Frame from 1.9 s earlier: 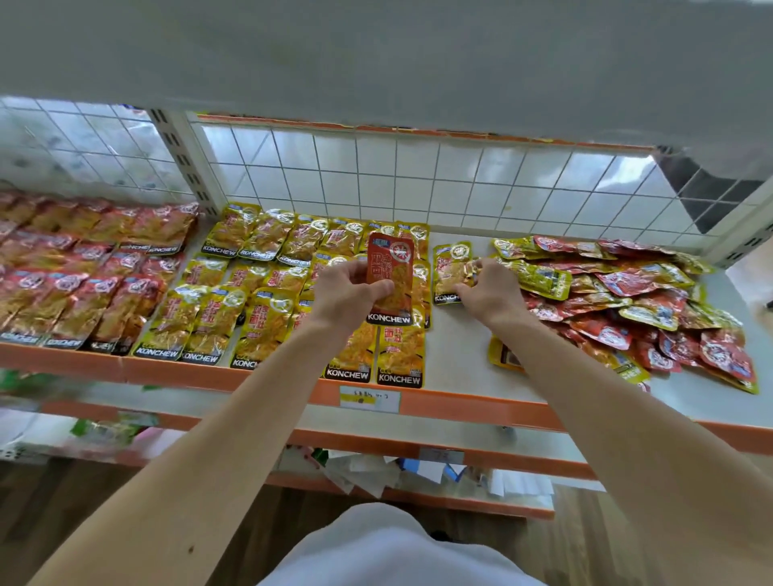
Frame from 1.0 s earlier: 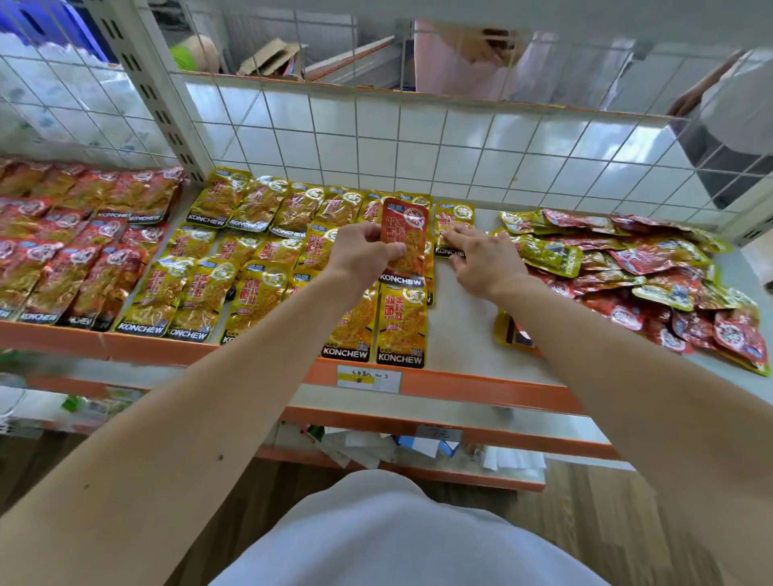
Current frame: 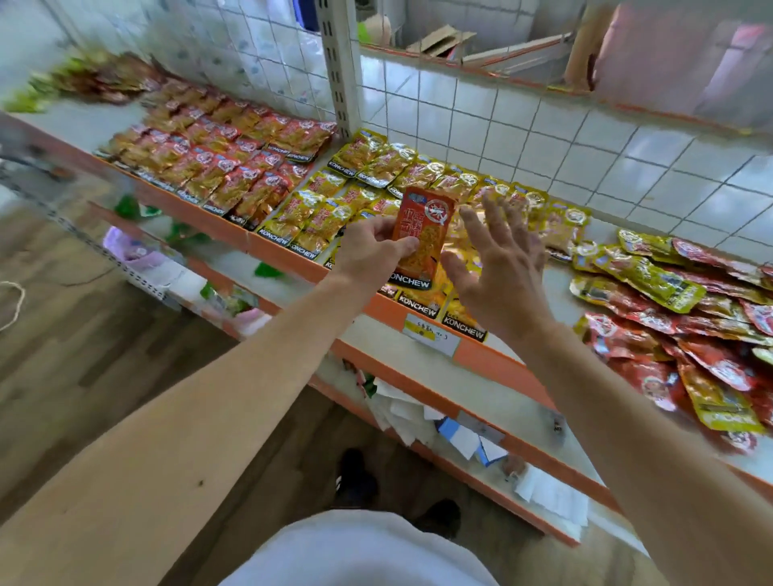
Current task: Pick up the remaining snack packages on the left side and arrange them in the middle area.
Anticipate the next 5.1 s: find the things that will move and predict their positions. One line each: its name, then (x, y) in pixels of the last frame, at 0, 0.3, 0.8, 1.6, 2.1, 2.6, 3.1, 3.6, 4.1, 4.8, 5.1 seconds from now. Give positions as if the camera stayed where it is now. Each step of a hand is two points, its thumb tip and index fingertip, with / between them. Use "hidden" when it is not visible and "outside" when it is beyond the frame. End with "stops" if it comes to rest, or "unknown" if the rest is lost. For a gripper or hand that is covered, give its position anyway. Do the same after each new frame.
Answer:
red KONCHEW snack packet: (420, 238) (297, 232) (59, 214) outside outside (45, 112) (109, 97) (132, 105) stops
left hand: (417, 237)/(415, 227) (300, 232)/(296, 222) (74, 216)/(61, 200) outside (2, 121)/outside (47, 113)/(47, 105) (111, 98)/(118, 83) (131, 109)/(141, 100) stops
right hand: (443, 254)/(461, 207) (335, 253)/(347, 200) (91, 213)/(117, 152) outside (22, 119)/(39, 88) (78, 131)/(96, 108) (116, 121)/(134, 99) (118, 122)/(149, 116) (113, 120)/(150, 119) (94, 121)/(140, 108) (98, 127)/(141, 113)

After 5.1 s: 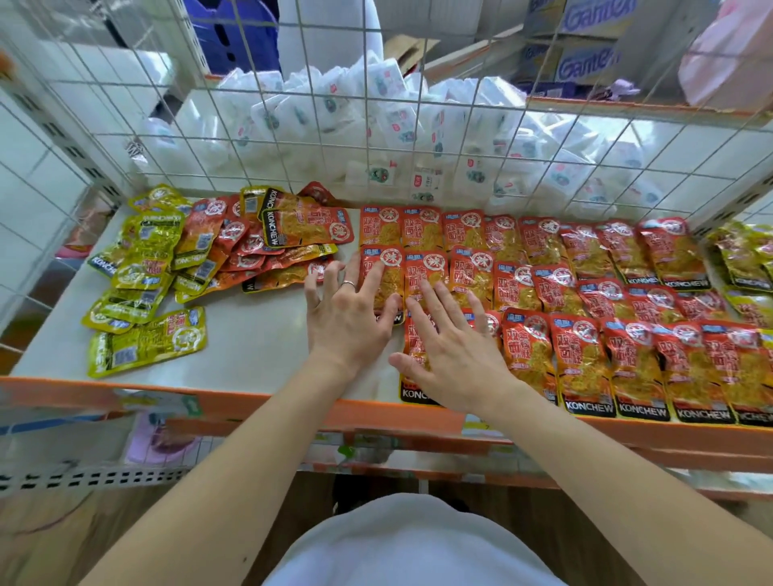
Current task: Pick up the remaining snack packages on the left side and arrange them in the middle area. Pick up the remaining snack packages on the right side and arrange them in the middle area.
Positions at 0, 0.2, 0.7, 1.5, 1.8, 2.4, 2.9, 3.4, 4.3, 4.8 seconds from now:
red KONCHEW snack packet: (316, 193) (316, 193) (316, 193) (311, 192) (314, 193) (326, 172) (329, 260) (258, 262) (277, 255) (417, 277)
red KONCHEW snack packet: (307, 222) (307, 222) (307, 222) (307, 222) (307, 222) (297, 249) (231, 262) (228, 280) stops
yellow KONCHEW snack packet: hidden hidden hidden hidden hidden hidden hidden (116, 255) (160, 230) (283, 264)
left hand: (393, 295)/(375, 264) (383, 290)/(358, 262) (333, 341)/(288, 308) (275, 208)/(262, 188) (281, 205)/(266, 182) (274, 235)/(260, 228) (185, 282)/(184, 294) (139, 250)/(114, 244) (150, 281)/(157, 213) (305, 364)/(288, 253)
right hand: (391, 348)/(410, 291) (396, 337)/(410, 279) (355, 346)/(353, 275) (331, 196)/(345, 205) (332, 195)/(340, 199) (349, 166)/(344, 171) (338, 242)/(344, 238) (266, 251)/(269, 241) (299, 251)/(302, 237) (428, 268)/(433, 251)

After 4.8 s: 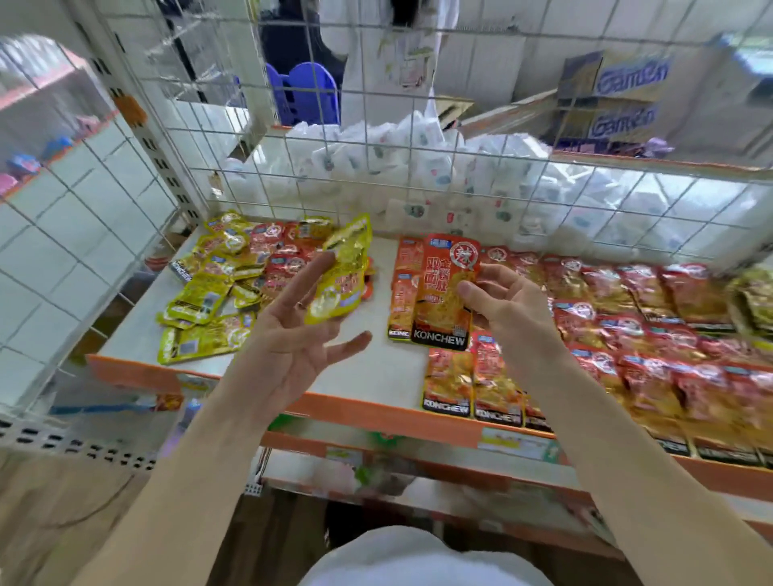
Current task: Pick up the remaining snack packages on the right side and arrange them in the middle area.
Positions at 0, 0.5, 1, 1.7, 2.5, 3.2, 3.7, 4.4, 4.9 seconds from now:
red KONCHEW snack packet: (446, 291) (472, 346) (414, 354) (404, 365) (421, 380) hidden hidden hidden hidden
yellow KONCHEW snack packet: (339, 269) (376, 350) (356, 349) (370, 360) (563, 405) outside outside outside outside
left hand: (349, 350)/(342, 262) (375, 321)/(361, 324) (358, 321)/(358, 343) (376, 332)/(383, 345) (558, 382)/(566, 391) outside outside outside outside
right hand: (456, 287)/(461, 273) (471, 330)/(475, 311) (421, 342)/(436, 325) (415, 367)/(430, 331) (663, 431)/(661, 375) outside outside outside outside

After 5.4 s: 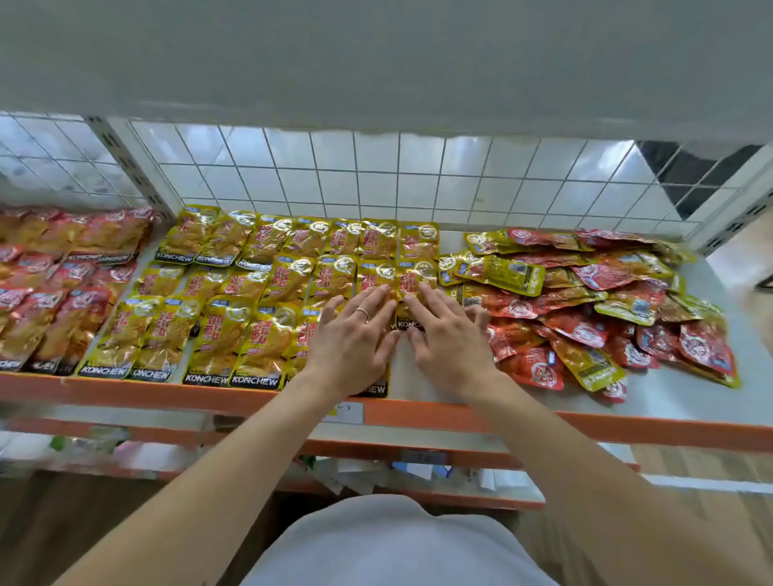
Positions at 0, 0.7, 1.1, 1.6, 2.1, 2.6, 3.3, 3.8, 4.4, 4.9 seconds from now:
yellow KONCHEW snack packet: (452, 269) (452, 269) (452, 269) (452, 269) (452, 269) hidden hidden (478, 320) (500, 308) (461, 321)
red KONCHEW snack packet: hidden hidden hidden hidden hidden hidden hidden (498, 341) (522, 323) (558, 322)
left hand: (395, 330)/(390, 304) (390, 328)/(384, 303) (390, 330)/(381, 308) (390, 330)/(380, 307) (406, 327)/(400, 300) (469, 287)/(459, 254) (477, 310)/(482, 282) (483, 320)/(468, 302) (482, 304)/(485, 304) (451, 284)/(453, 274)
right hand: (412, 326)/(405, 293) (407, 328)/(409, 301) (405, 332)/(408, 301) (404, 330)/(406, 296) (460, 318)/(467, 282) (485, 338)/(489, 302) (506, 362)/(509, 330) (508, 364)/(514, 348) (534, 333)/(525, 317) (572, 298)/(562, 300)

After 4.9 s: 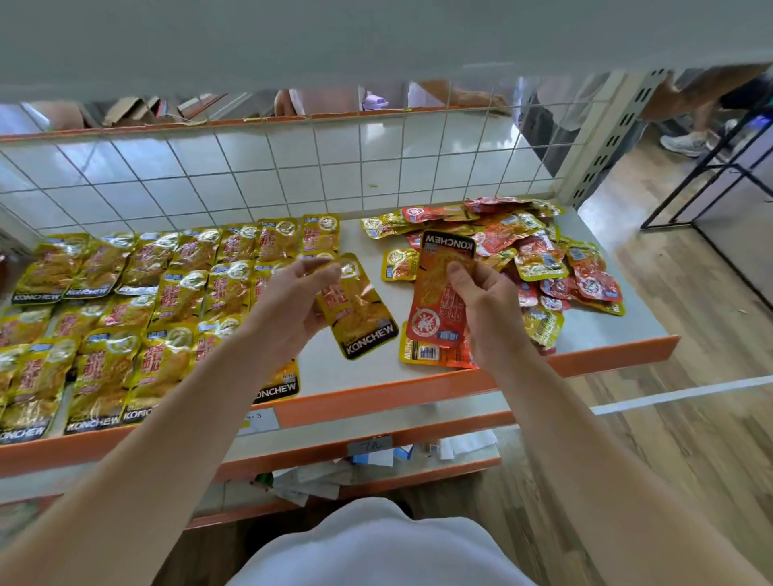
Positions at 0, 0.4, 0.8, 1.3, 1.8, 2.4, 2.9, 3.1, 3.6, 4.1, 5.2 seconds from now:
yellow KONCHEW snack packet: (353, 304) (312, 323) (315, 328) (323, 335) (316, 358) (316, 358) (316, 358) (316, 358) hidden hidden hidden
red KONCHEW snack packet: (441, 288) (395, 310) (382, 310) (361, 329) (355, 310) (302, 325) outside outside outside outside outside
left hand: (338, 270)/(338, 261) (307, 305)/(306, 289) (315, 307)/(302, 264) (326, 336)/(318, 297) (324, 346)/(314, 321) (251, 351)/(242, 315) outside outside outside outside outside
right hand: (448, 263)/(440, 267) (395, 287)/(394, 278) (380, 288)/(378, 280) (365, 311)/(376, 263) (370, 299)/(385, 299) (315, 328)/(320, 320) (58, 415)/(83, 414) outside outside outside outside

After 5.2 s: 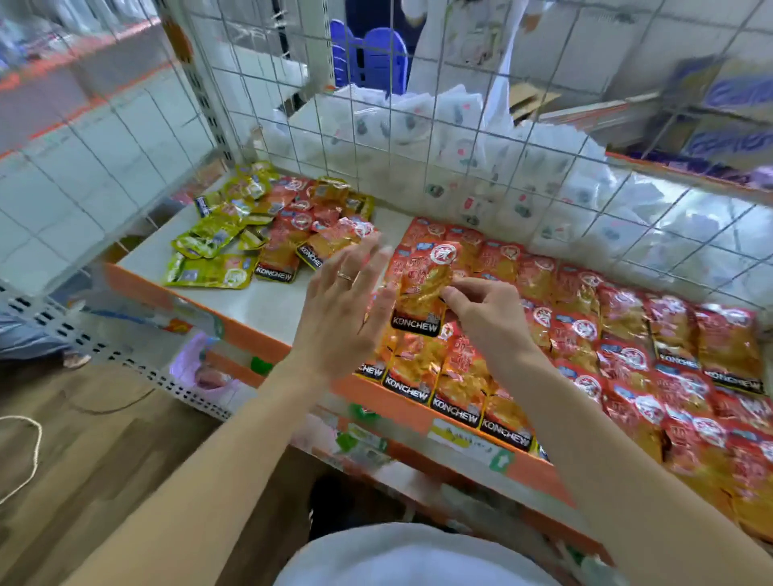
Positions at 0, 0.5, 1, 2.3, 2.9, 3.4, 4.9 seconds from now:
red KONCHEW snack packet: (335, 240) hidden hidden (253, 254) (246, 259) (262, 228) (340, 253)
red KONCHEW snack packet: (426, 288) (406, 238) (388, 235) (383, 225) stops
yellow KONCHEW snack packet: (211, 233) (211, 233) (211, 233) (212, 229) (201, 227) (191, 202) (320, 236)
left hand: (390, 289)/(386, 254) (374, 242)/(386, 209) (353, 249)/(363, 233) (219, 237)/(192, 206) (195, 236)/(187, 225) (157, 227)/(202, 213) (323, 229)/(315, 239)
right hand: (443, 287)/(436, 290) (420, 234)/(420, 238) (404, 232)/(417, 228) (274, 271)/(293, 236) (258, 278)/(302, 224) (307, 244)/(327, 231) (346, 277)/(360, 247)

